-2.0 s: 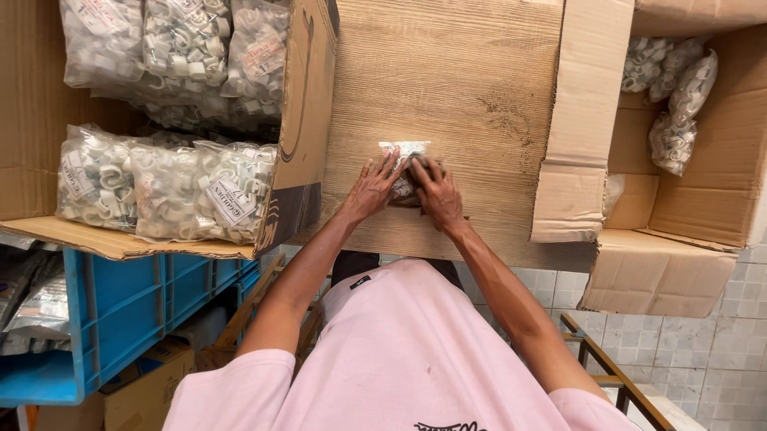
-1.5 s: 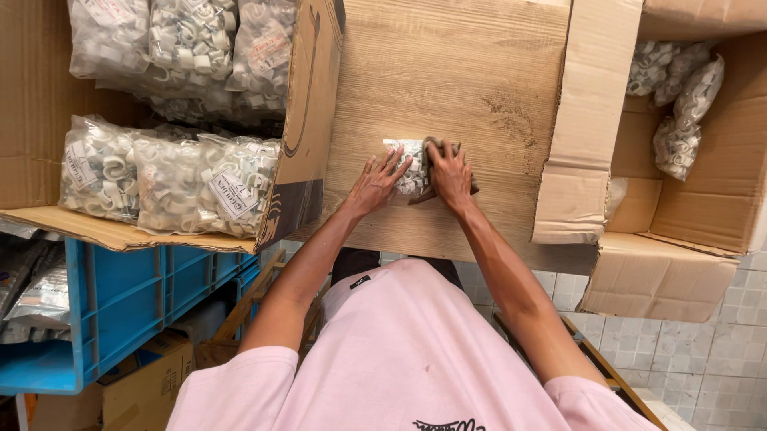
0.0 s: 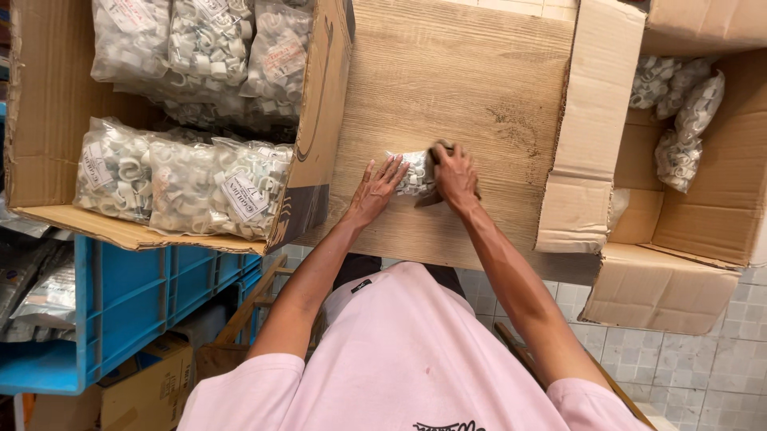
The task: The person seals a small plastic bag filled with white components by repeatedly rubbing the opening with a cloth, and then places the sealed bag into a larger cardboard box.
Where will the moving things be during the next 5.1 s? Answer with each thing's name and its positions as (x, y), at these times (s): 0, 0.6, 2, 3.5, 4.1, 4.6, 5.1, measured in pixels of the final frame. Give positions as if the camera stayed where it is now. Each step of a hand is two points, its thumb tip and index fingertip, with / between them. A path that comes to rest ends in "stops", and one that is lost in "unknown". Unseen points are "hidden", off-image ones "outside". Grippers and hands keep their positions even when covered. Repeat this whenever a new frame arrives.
clear labelled bag of white clips: (410, 172) (408, 173) (410, 171) (455, 190) (232, 43) outside outside
dark brown cloth: (446, 174) (435, 201) (461, 194) (464, 210) stops
left hand: (390, 188)/(409, 165) (406, 187)/(400, 163) (393, 201)/(409, 176) (457, 230)/(473, 199) (159, 58)/(180, 27) outside outside
right hand: (439, 169)/(435, 149) (437, 192)/(435, 174) (458, 198)/(458, 166) (452, 222)/(450, 200) (215, 59)/outside outside outside

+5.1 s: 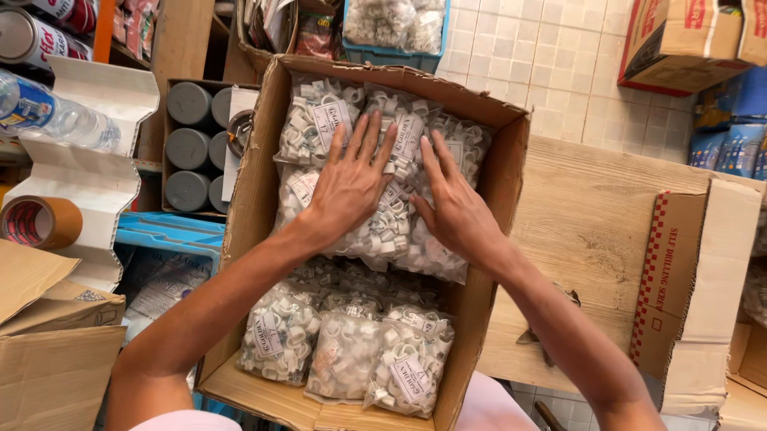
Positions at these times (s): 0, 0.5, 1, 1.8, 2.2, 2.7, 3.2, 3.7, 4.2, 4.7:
clear labelled bag of white clips: (397, 132) (392, 152) stops
dark brown cloth: (551, 323) (551, 323) (551, 323) (551, 323) (551, 323) (551, 323) (551, 323) (551, 323) (551, 323) (552, 307)
clear bag of white clips: (732, 355) (732, 355) (732, 355) (715, 339) (748, 344) outside (602, 363) (523, 310) (526, 310) (529, 311)
left hand: (392, 174)/(395, 128) (565, 334)/(582, 296) outside (706, 347)/(720, 327) (741, 350)/(762, 328) outside (610, 370)/(644, 368) (515, 320)/(537, 304) (538, 332)/(545, 309) (532, 332)/(533, 302)
right hand: (412, 200)/(422, 139) (554, 315)/(577, 275) (752, 417)/(763, 395) (738, 350)/(738, 335) outside/(751, 338) outside (612, 388)/(608, 356) (528, 330)/(534, 313) (542, 337)/(551, 306) (558, 326)/(576, 303)

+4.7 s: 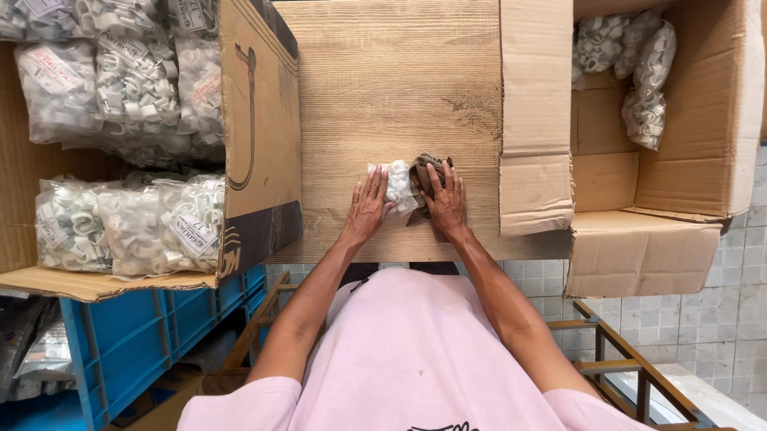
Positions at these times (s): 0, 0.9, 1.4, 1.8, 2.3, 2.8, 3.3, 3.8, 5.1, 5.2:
dark brown cloth: (429, 182) (411, 190) (413, 192) (415, 189) (433, 184) (427, 212) (419, 202) (425, 192) (430, 189) (423, 182)
clear bag of white clips: (395, 187) (390, 192) (387, 192) (390, 188) (390, 188) (378, 187) stops
left hand: (396, 205)/(387, 173) (388, 210)/(393, 184) (386, 210)/(393, 183) (386, 209)/(393, 183) (383, 207)/(395, 183) (393, 206)/(389, 175) (385, 203)/(387, 172) (375, 201)/(388, 178) stops
right hand: (420, 192)/(428, 163) (407, 191)/(401, 172) (404, 187)/(403, 174) (405, 188)/(397, 176) (423, 173)/(415, 163) (416, 203)/(404, 179) (408, 195)/(395, 178) (419, 191)/(414, 165) (418, 180)/(412, 165) (414, 178)/(407, 158)

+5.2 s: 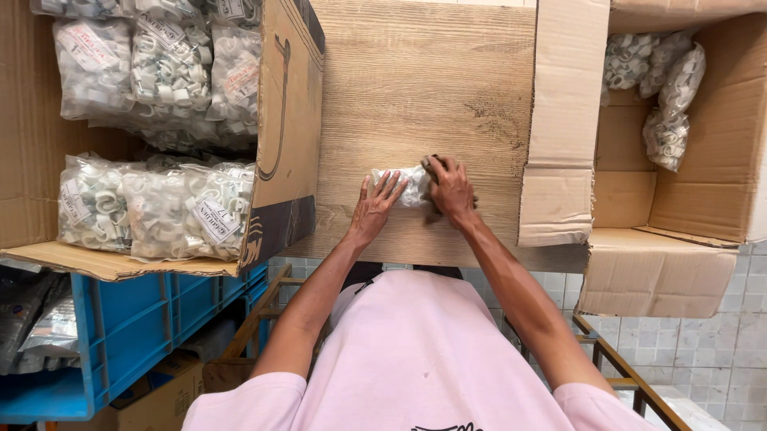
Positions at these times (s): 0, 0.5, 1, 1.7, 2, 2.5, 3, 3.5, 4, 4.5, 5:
dark brown cloth: (442, 186) (421, 205) (440, 210) (421, 212) (413, 210) (447, 220) (446, 202) (431, 201) (427, 208) (439, 193) (432, 206)
left hand: (388, 200)/(407, 181) (387, 201)/(405, 183) (385, 202)/(407, 182) (387, 201)/(406, 182) (390, 202)/(402, 187) (387, 201)/(408, 183) (389, 198)/(410, 188) (405, 213)/(400, 177) (400, 214)/(400, 179) (400, 213)/(401, 180) (402, 202)/(415, 184)
right hand: (433, 181)/(428, 161) (418, 201)/(412, 179) (436, 203)/(433, 183) (416, 205)/(410, 186) (414, 203)/(408, 184) (437, 214)/(429, 194) (435, 196)/(430, 182) (424, 195)/(418, 176) (418, 200)/(408, 178) (431, 184)/(423, 168) (425, 197)/(418, 174)

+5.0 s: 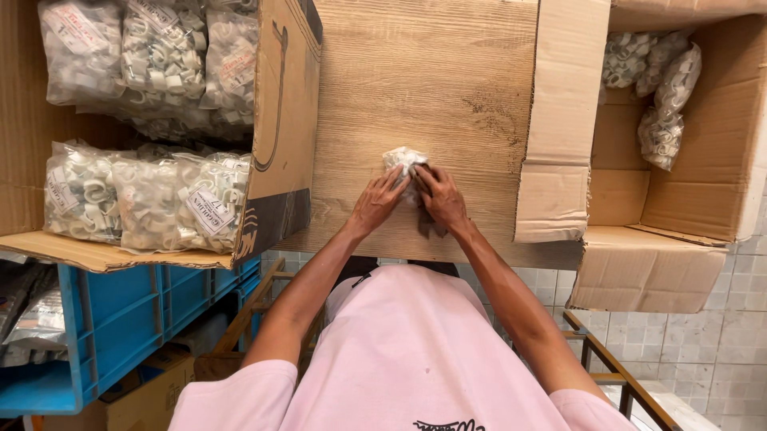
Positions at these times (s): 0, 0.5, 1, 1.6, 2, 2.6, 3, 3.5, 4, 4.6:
dark brown cloth: (428, 201) (435, 199) (444, 186) (441, 187) (442, 197) (446, 205) (445, 202) (452, 195) (437, 180) (429, 177)
right hand: (421, 192)/(415, 168) (430, 180)/(430, 161) (441, 172)/(435, 158) (436, 172)/(429, 157) (434, 184)/(428, 167) (441, 198)/(434, 177) (440, 197)/(434, 175) (446, 187)/(442, 169) (432, 172)/(421, 156) (426, 173)/(412, 160)

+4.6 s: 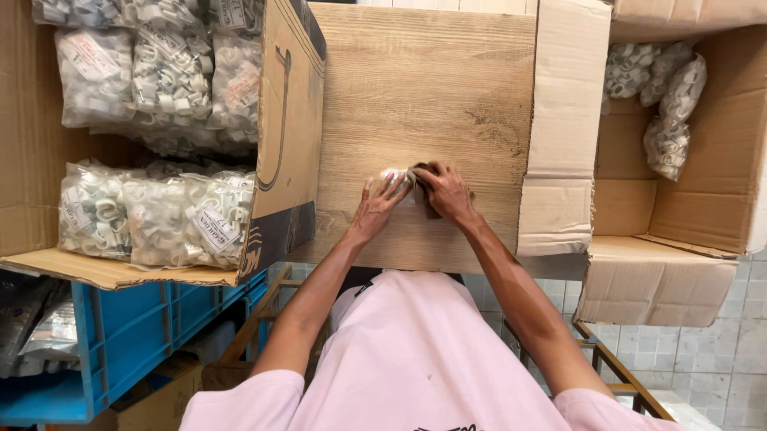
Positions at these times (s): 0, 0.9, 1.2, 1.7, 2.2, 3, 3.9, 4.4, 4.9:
dark brown cloth: (430, 189) (445, 188) (452, 190) (466, 194) (466, 194) (473, 182) (445, 172) (452, 190) (436, 193)
clear bag of white clips: (399, 184) (408, 186) (410, 186) (409, 187) (416, 190) stops
left hand: (391, 204)/(413, 185) (414, 208)/(403, 171) (413, 207)/(402, 171) (413, 224)/(414, 182) (410, 208)/(412, 182) (416, 220)/(413, 180) (407, 219)/(417, 191) stops
right hand: (427, 185)/(413, 172) (443, 178)/(429, 161) (449, 180)/(442, 161) (425, 206)/(433, 207) (439, 193)/(441, 190) (456, 188)/(463, 168) (443, 185)/(431, 157) (455, 184)/(439, 167) (440, 205)/(424, 175)

